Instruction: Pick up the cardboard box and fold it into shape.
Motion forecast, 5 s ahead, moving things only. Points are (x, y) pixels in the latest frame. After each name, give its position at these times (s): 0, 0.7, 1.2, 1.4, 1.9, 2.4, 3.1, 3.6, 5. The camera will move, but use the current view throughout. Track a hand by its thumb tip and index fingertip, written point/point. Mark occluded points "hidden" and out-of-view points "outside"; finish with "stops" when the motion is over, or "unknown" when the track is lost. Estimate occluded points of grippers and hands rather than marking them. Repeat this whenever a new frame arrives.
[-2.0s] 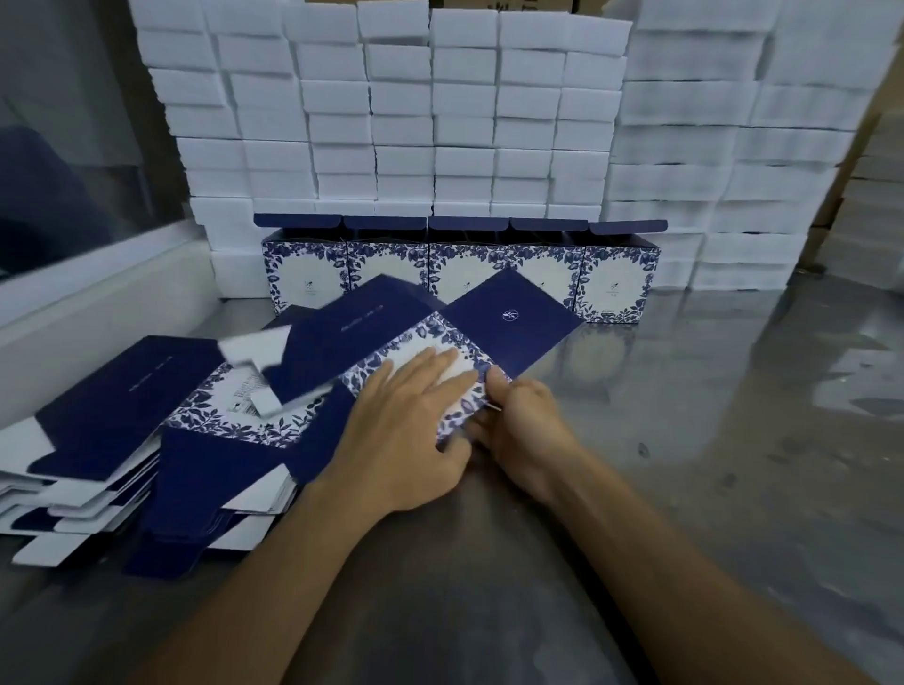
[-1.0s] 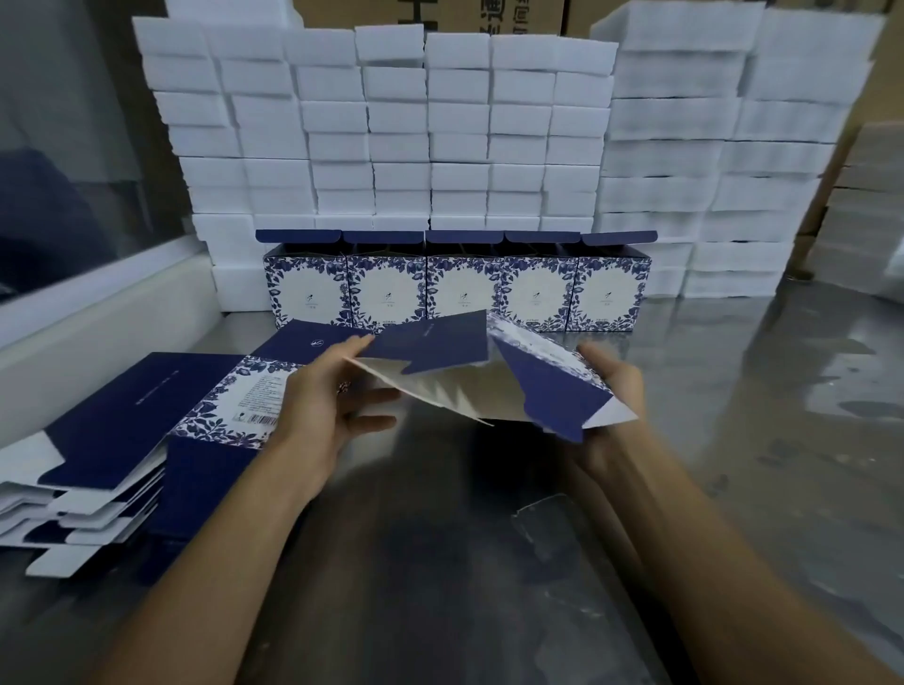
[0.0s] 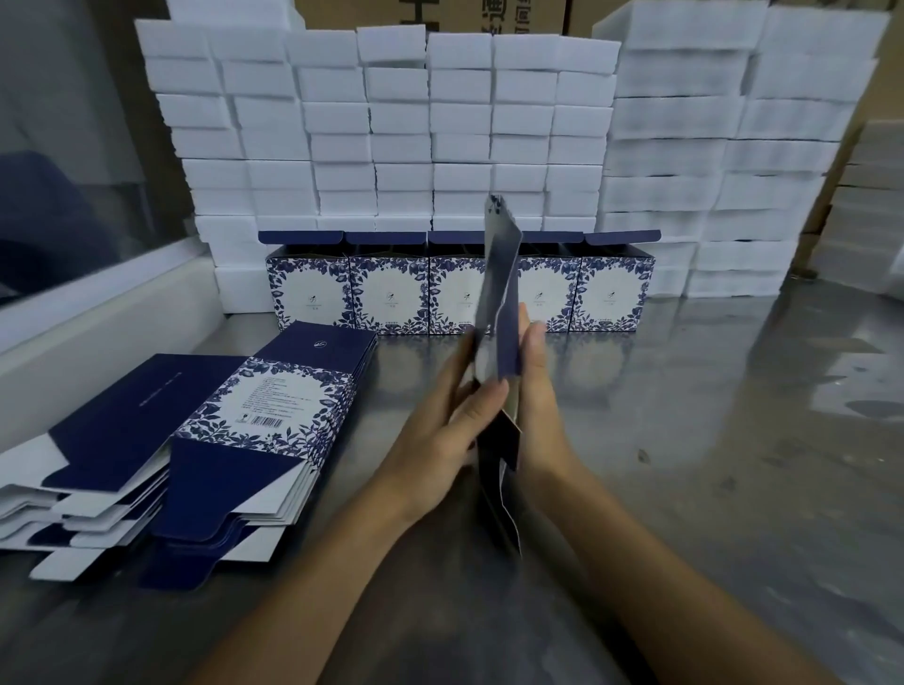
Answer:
navy and white floral cardboard box: (499, 367) (497, 378) (444, 373) (446, 367) (442, 367) (401, 356) (444, 345) stops
left hand: (504, 381)/(488, 332) (441, 365)/(439, 333) (434, 373)/(414, 324) (396, 346)/(416, 335) (349, 330)/(363, 340) (310, 331)/(324, 353) (393, 348)/(381, 414) (427, 373)/(427, 392) (429, 383)/(431, 395)
right hand: (520, 323)/(491, 298) (621, 337)/(558, 338) (463, 369)/(504, 304) (528, 324)/(505, 295) (550, 324)/(557, 324) (463, 428)/(450, 364) (501, 358)/(515, 345) (478, 357)/(502, 390) (537, 340)/(552, 399)

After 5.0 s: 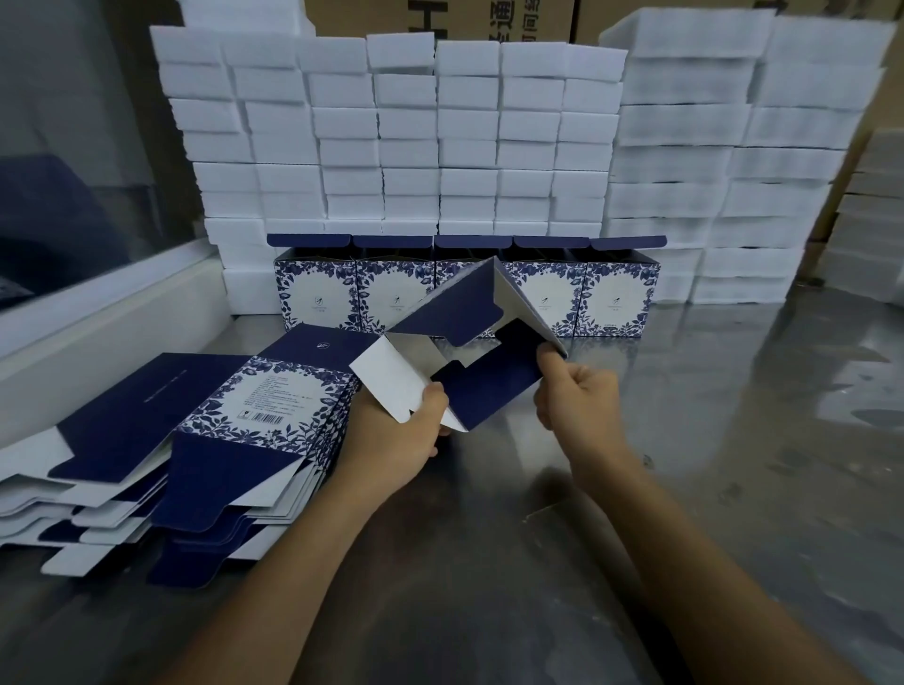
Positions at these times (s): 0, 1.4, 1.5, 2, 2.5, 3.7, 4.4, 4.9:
navy and white floral cardboard box: (455, 346) (450, 368) (450, 367) (450, 367) (453, 371) (454, 368) (471, 374) (472, 374)
left hand: (434, 386)/(436, 398) (434, 344)/(409, 348) (440, 348)/(414, 354) (430, 342)/(414, 356) (426, 341)/(423, 347) (424, 345)/(431, 345) (422, 361)/(406, 397) (446, 395)/(396, 440)
right hand: (542, 345)/(558, 403) (489, 359)/(504, 369) (491, 358)/(519, 378) (489, 370)/(525, 390) (493, 372)/(533, 399) (498, 349)/(505, 329) (526, 323)/(545, 367) (526, 322)/(543, 367)

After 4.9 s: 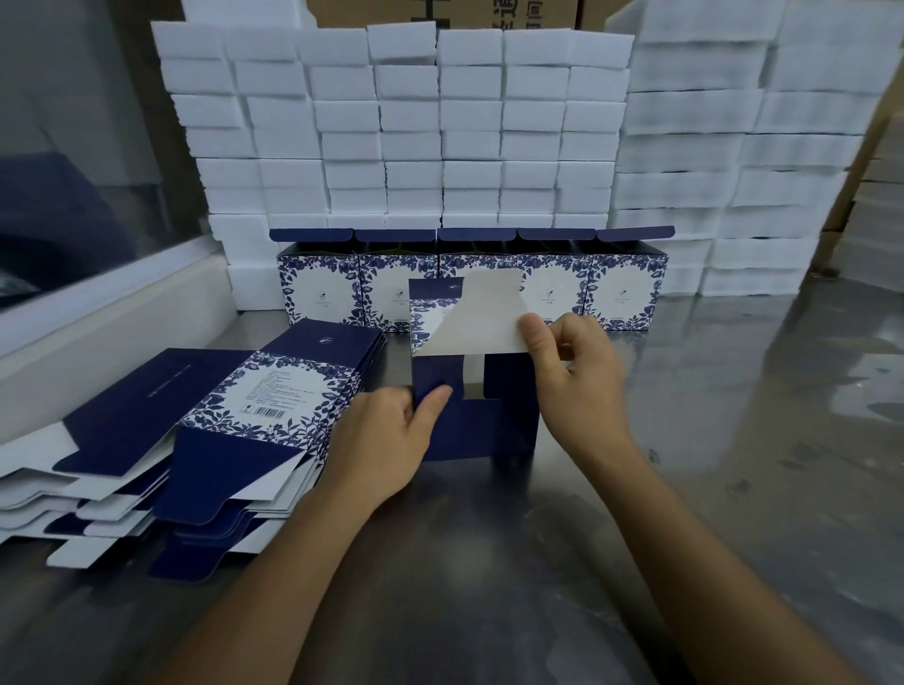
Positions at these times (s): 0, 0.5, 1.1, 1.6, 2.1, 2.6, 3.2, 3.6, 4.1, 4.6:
navy and white floral cardboard box: (473, 367) (476, 365) (452, 361) (455, 365) (464, 356) (471, 364) (468, 363) (462, 363) (461, 367) (461, 318)
left hand: (448, 389)/(397, 435) (443, 425)/(402, 453) (423, 354)/(405, 330) (428, 355)/(429, 341) (438, 357)/(441, 348) (474, 391)/(442, 340) (468, 414)/(433, 333) (443, 404)/(416, 335) (444, 396)/(404, 335) (397, 350)/(414, 369)
right hand: (528, 315)/(545, 360) (538, 308)/(547, 360) (515, 354)/(502, 330) (480, 360)/(472, 349) (462, 363)/(452, 358) (493, 351)/(492, 345) (524, 354)/(519, 331) (476, 407)/(512, 330) (479, 389)/(514, 336) (528, 358)/(527, 347)

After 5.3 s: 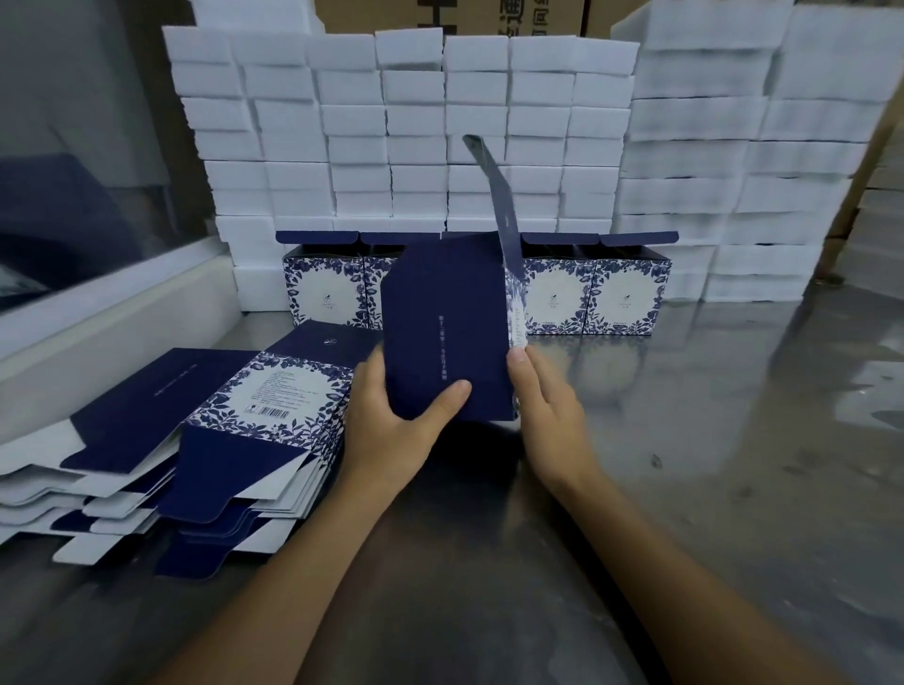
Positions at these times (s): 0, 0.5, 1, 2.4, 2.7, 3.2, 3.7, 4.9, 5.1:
navy and white floral cardboard box: (452, 339) (464, 357) (457, 337) (489, 355) (493, 360) (469, 358) (464, 357) (462, 370) (474, 357)
left hand: (469, 385)/(417, 332) (462, 386)/(418, 392) (480, 423)/(412, 366) (498, 444)/(440, 378) (500, 411)/(438, 325) (377, 326)/(426, 344) (377, 311)/(388, 300) (438, 333)/(374, 252) (453, 343)/(392, 273)
right hand: (514, 349)/(498, 346) (542, 356)/(514, 373) (518, 340)/(479, 373) (566, 360)/(567, 383) (540, 335)/(517, 355) (534, 321)/(505, 309) (548, 309)/(497, 329) (555, 312)/(498, 336) (573, 307)/(519, 337)

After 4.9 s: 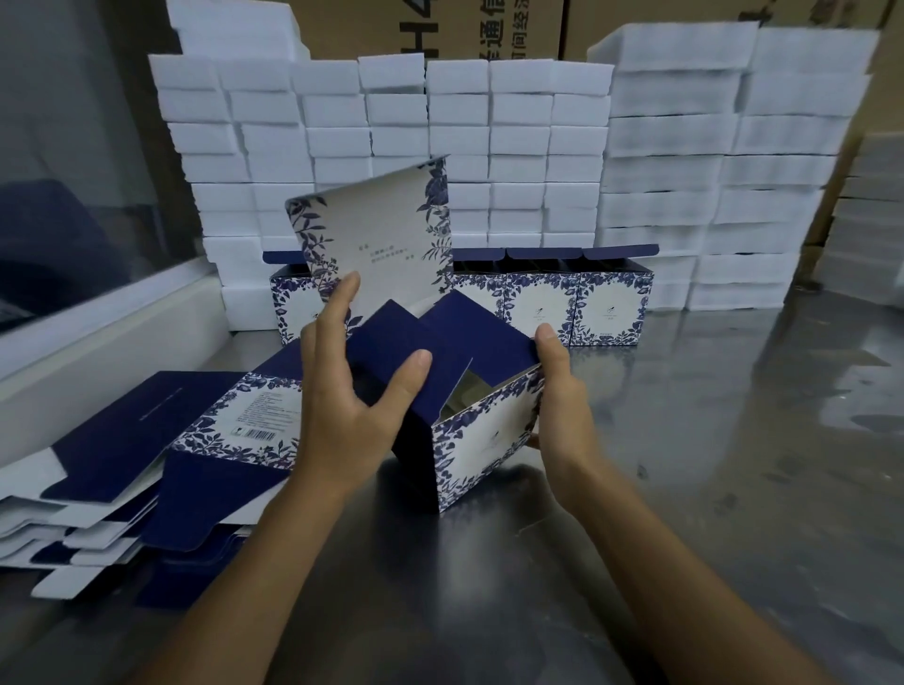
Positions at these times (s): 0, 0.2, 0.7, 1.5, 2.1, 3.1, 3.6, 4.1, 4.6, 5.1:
navy and white floral cardboard box: (445, 388) (458, 375) (452, 361) (434, 380) (464, 377) (451, 406) (458, 404) (456, 409) (453, 395) (453, 402)
left hand: (420, 354)/(356, 275) (436, 363)/(375, 295) (415, 385)/(398, 445) (356, 384)/(363, 410) (377, 357)/(399, 348) (393, 367)/(402, 387) (403, 365)/(400, 337) (379, 365)/(384, 343) (412, 369)/(413, 349) (417, 369)/(418, 352)
right hand: (535, 330)/(481, 353) (552, 324)/(502, 353) (499, 351)/(509, 325) (521, 350)/(499, 345) (573, 321)/(513, 328) (518, 367)/(498, 366) (517, 350)/(489, 369) (531, 345)/(509, 337) (439, 383)/(424, 369) (475, 369)/(478, 361)

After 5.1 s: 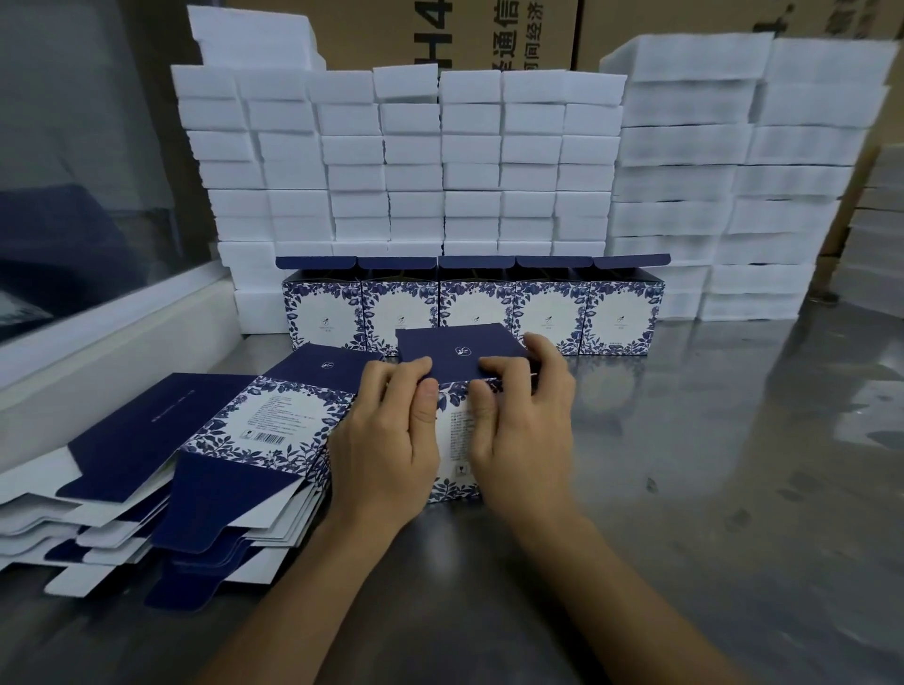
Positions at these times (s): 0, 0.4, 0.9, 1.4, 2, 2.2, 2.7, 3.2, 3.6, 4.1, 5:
navy and white floral cardboard box: (460, 410) (463, 411) (460, 407) (445, 394) (448, 408) (445, 410) (457, 404) (463, 406) (465, 407) (475, 398) (452, 328)
left hand: (426, 377)/(427, 359) (422, 377)/(426, 360) (412, 387)/(397, 346) (398, 400)/(400, 412) (394, 379)/(385, 350) (377, 363)/(368, 327) (419, 383)/(426, 355) (424, 381)/(433, 363) (418, 379)/(427, 362) (442, 401)/(433, 339) (416, 417)/(407, 368)
right hand: (484, 377)/(486, 369) (521, 375)/(509, 361) (518, 380)/(537, 347) (502, 395)/(495, 393) (493, 379)/(483, 401) (553, 348)/(532, 319) (455, 385)/(455, 365) (473, 381)/(489, 359) (500, 372)/(496, 363) (524, 381)/(517, 356) (412, 378)/(498, 276)

